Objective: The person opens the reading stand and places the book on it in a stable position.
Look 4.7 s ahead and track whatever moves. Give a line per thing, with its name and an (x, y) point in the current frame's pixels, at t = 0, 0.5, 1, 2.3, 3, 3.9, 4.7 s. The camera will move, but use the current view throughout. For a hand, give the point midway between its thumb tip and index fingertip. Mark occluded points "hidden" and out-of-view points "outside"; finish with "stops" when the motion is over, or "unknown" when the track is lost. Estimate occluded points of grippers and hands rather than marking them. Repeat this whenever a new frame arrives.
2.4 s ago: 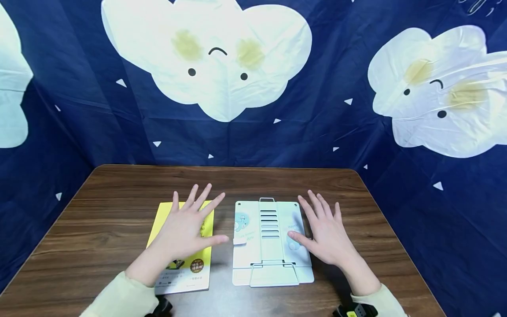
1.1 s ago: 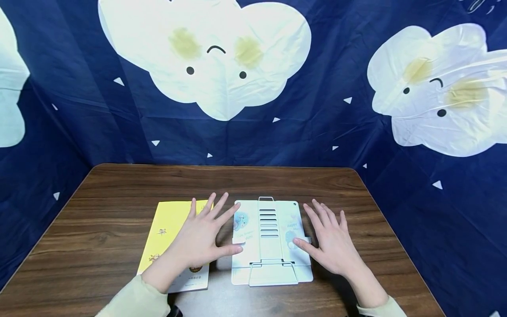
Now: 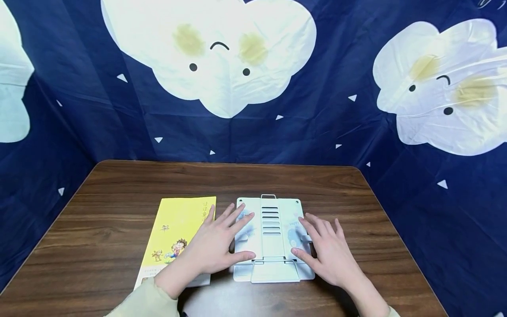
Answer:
left hand: (247, 234) (252, 239) (251, 242) (251, 259) (249, 265) stops
right hand: (289, 236) (286, 244) (283, 248) (283, 263) (287, 266) stops

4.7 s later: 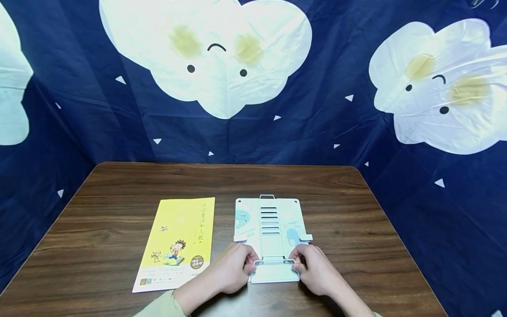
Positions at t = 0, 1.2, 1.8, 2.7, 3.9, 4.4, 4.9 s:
left hand: (247, 269) (244, 273) (244, 275) (247, 274) (242, 241) (229, 221) (223, 214)
right hand: (285, 267) (289, 270) (290, 272) (288, 272) (290, 246) (292, 229) (295, 219)

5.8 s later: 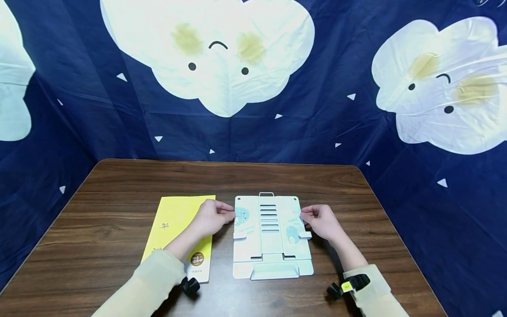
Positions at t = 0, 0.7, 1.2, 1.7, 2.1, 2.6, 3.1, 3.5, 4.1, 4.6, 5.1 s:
light blue metal reading stand: (270, 236) (271, 236) (271, 235) (272, 234) (272, 233) (271, 231) (270, 230) (268, 228) stops
left hand: (227, 214) (229, 214) (229, 210) (229, 207) (229, 204) (229, 202) (229, 199) (229, 195) (229, 192) (228, 191) (246, 181)

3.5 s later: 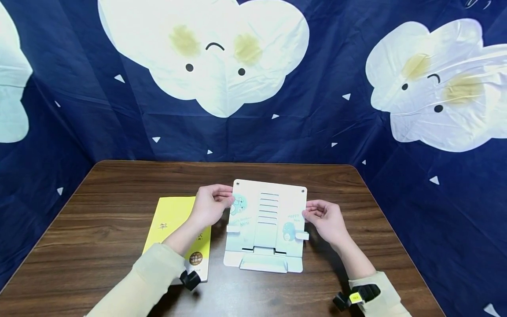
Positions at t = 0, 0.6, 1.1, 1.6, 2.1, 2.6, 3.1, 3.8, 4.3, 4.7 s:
left hand: (227, 195) (227, 192) (226, 191) (244, 180) (275, 192) (274, 191) (277, 195) stops
right hand: (297, 211) (299, 212) (300, 211) (301, 212) (301, 210) (302, 208) (303, 208) (298, 217) (295, 220) (293, 221)

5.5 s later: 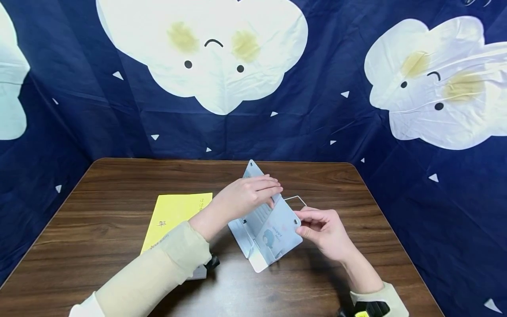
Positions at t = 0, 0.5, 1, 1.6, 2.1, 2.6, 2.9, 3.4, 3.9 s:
left hand: (272, 197) (271, 199) (269, 200) (271, 202) (271, 201) (271, 212) (276, 219) (272, 216) (268, 217)
right hand: (286, 225) (282, 228) (278, 229) (274, 229) (273, 228) (271, 228) (273, 228) (269, 227) (277, 220)

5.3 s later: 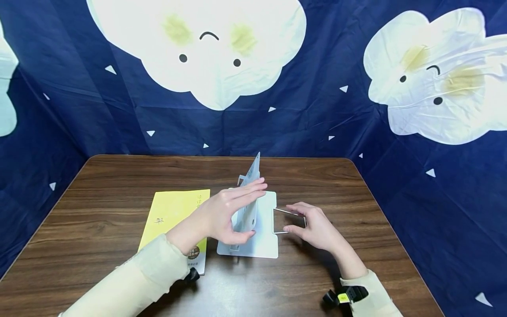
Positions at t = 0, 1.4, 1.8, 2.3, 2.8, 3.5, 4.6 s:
right hand: (278, 219) (289, 230) (289, 233) (290, 241) (290, 233) (296, 231) (295, 228)

